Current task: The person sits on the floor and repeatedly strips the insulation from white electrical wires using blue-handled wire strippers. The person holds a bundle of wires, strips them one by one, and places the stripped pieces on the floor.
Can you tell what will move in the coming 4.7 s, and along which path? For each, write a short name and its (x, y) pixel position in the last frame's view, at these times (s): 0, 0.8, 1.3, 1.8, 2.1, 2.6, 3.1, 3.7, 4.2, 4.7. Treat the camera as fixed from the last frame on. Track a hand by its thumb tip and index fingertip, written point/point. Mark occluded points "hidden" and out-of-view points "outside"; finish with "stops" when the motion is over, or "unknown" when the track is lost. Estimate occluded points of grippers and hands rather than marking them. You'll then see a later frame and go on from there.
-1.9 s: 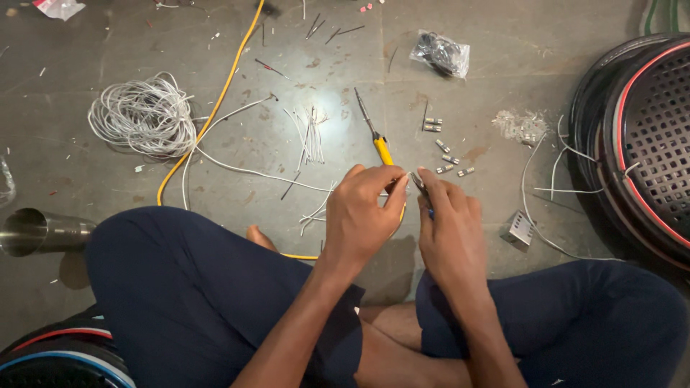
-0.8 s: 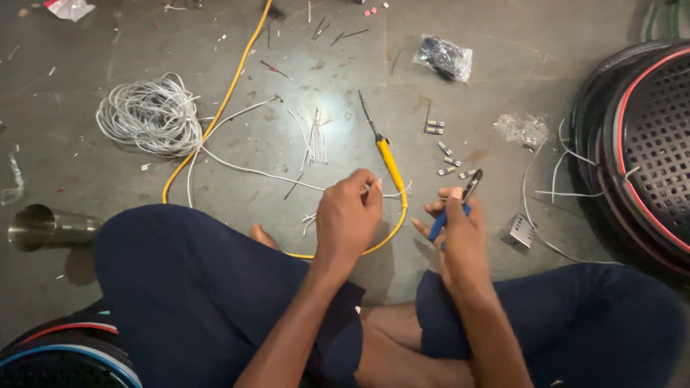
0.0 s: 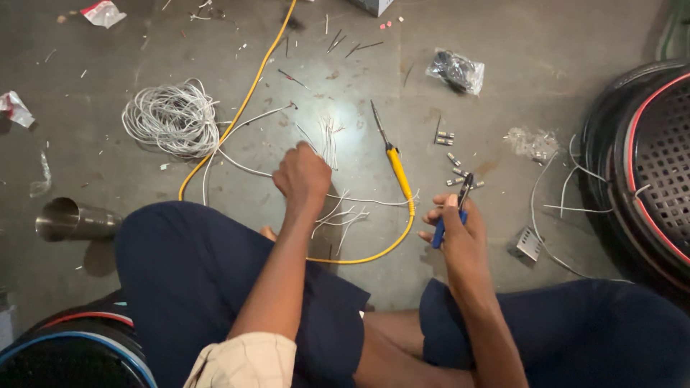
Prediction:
blue-handled wire strippers: (455, 208) (431, 211) (417, 220) (417, 221) (417, 222) (444, 211) (452, 209) (459, 211) (430, 217) (429, 217)
short white wire piece: (320, 149) (400, 174) (384, 162) (383, 165) (384, 165) (410, 200) (439, 180) (417, 205) (404, 196) (404, 196)
left hand: (316, 161)/(311, 160) (405, 196)/(404, 198) (396, 184)/(398, 188) (396, 185)/(399, 190) (397, 186)/(400, 191) (413, 195)/(415, 202) (420, 207)/(418, 204) (428, 207)/(425, 201) (418, 194)/(411, 189) (419, 194)/(412, 189)
right hand: (451, 203)/(436, 205) (413, 212)/(410, 222) (409, 225)/(414, 209) (409, 227)/(413, 211) (408, 228)/(415, 218) (419, 208)/(419, 206) (429, 207)/(427, 214) (436, 207)/(432, 217) (422, 221)/(421, 208) (422, 225)/(423, 218)

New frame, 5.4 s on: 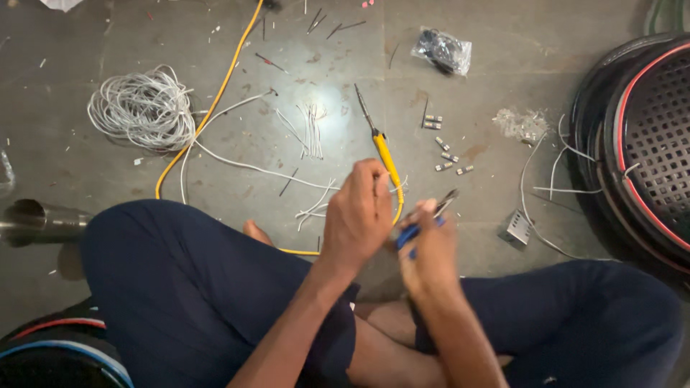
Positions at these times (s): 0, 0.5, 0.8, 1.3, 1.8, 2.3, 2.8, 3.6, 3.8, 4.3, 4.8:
blue-handled wire strippers: (428, 220) (429, 191) (412, 196) (408, 196) (449, 200) (446, 198) (445, 193) (412, 201) (400, 208) (395, 205) (395, 205)
short white wire piece: (291, 128) (291, 128) (291, 128) (291, 128) (291, 128) (284, 128) (298, 133) (361, 148) (356, 149) (361, 151) (362, 153)
left hand: (386, 175)/(380, 170) (380, 171)/(379, 171) (391, 181)/(388, 175) (392, 184)/(387, 179) (376, 184)/(371, 184) (307, 144)/(290, 150) (303, 137)/(300, 146) (377, 172)/(381, 175) stops
right hand: (426, 201)/(419, 202) (418, 193)/(419, 180) (407, 205)/(409, 171) (408, 207)/(411, 188) (442, 191)/(434, 191) (441, 192)/(428, 192) (429, 186)/(420, 191) (395, 206)/(395, 210) (390, 213)/(392, 199) (390, 213)/(395, 192) (389, 214)/(395, 193)

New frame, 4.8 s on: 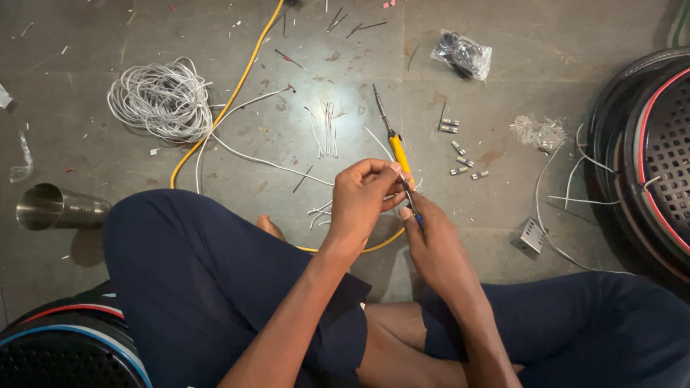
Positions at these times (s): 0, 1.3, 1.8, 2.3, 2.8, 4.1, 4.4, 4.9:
blue-handled wire strippers: (412, 204) (452, 195) (452, 201) (462, 199) (468, 196) (431, 203) (445, 216) (440, 197)
short white wire piece: (384, 150) (426, 174) (418, 190) (426, 193) (436, 194) (409, 183) (402, 187) (393, 186)
left hand: (393, 166)/(399, 171) (426, 195)/(419, 188) (411, 188)/(408, 180) (424, 183)/(426, 188) (434, 192)/(430, 191) (424, 184)/(417, 178) (423, 182)/(404, 181) (412, 176)/(408, 172)
right hand: (406, 212)/(412, 192) (433, 191)/(432, 195) (433, 202)/(436, 204) (441, 199)/(438, 203) (449, 192)/(448, 196) (423, 209)/(428, 211) (440, 198)/(428, 205) (435, 204)/(439, 185)

